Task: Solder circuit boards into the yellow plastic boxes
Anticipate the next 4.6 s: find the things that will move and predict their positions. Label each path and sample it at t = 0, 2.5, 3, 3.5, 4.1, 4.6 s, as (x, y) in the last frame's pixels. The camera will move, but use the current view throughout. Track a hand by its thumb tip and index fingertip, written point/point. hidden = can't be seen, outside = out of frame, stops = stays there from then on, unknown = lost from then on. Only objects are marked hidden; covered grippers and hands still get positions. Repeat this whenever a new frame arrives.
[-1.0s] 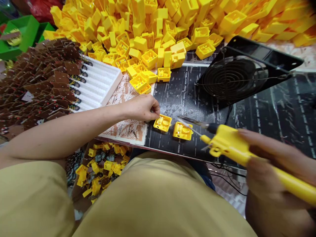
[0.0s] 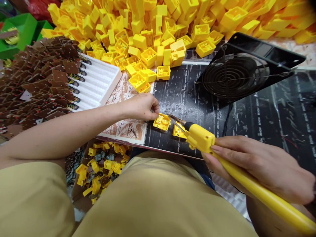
yellow soldering gun: (225, 160) (226, 158) (210, 126) (186, 120) (196, 124) (206, 127)
yellow plastic box: (180, 131) (180, 131) (180, 131) (163, 129) (176, 130) (182, 129)
small wired circuit board: hidden hidden hidden (144, 116) (147, 123) hidden
left hand: (154, 116)/(154, 118) (152, 121)/(153, 123) (154, 121)/(157, 117) (64, 78)/(60, 78) (141, 129)/(147, 125) (160, 123)/(159, 124)
right hand: (203, 154)/(203, 154) (212, 152)/(216, 152) (189, 133)/(190, 123) (171, 133)/(171, 120) (176, 137)/(180, 124) (181, 142)/(188, 126)

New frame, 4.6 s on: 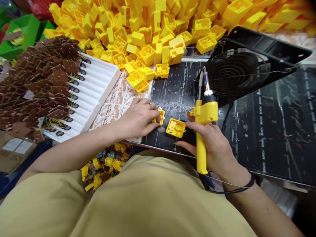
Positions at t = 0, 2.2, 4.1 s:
yellow soldering gun: (202, 126) (232, 164) (237, 164)
yellow plastic box: (176, 128) (169, 123) (169, 122)
left hand: (157, 122)/(157, 122) (162, 116)/(161, 118) (159, 120)/(158, 123)
right hand: (178, 141)/(184, 125) (211, 154)/(213, 153) (220, 161)/(223, 142)

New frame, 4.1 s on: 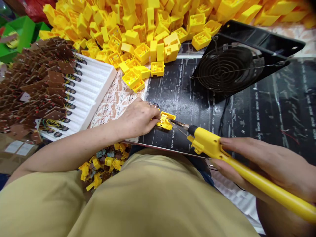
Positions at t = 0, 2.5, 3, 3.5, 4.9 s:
yellow soldering gun: (230, 160) hidden (242, 147) (210, 119) (198, 120)
yellow plastic box: (166, 120) (137, 140) hidden hidden hidden
yellow plastic box: hidden hidden hidden (162, 117) (177, 130)
left hand: (156, 118)/(155, 121) (133, 144)/(141, 137) (151, 89)/(149, 73) (141, 119)/(143, 103) (136, 124)/(139, 105)

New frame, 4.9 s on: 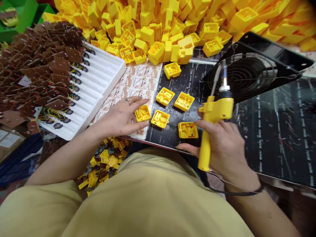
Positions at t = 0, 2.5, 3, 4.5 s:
yellow soldering gun: (211, 122) (171, 107) (171, 112) hidden
yellow plastic box: (143, 113) (151, 117) (158, 121) (161, 130)
yellow plastic box: (188, 130) hidden (198, 127) (198, 127)
small wired circuit board: hidden (131, 50) (139, 81) hidden
left hand: (144, 122)/(148, 102) (134, 39)/(130, 62) (138, 89)/(144, 86) (153, 127)/(152, 129)
right hand: (180, 141)/(193, 124) (154, 124)/(155, 111) (161, 129)/(156, 118) unknown

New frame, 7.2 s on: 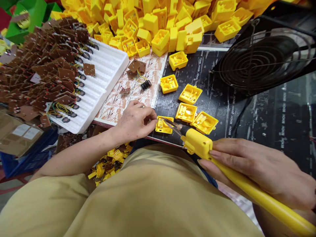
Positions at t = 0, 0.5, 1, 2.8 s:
yellow soldering gun: (222, 165) (232, 162) (216, 165) (222, 110)
right hand: (202, 158)/(206, 158) (216, 178)/(222, 165) (199, 158)/(207, 160) (194, 126)/(201, 113)

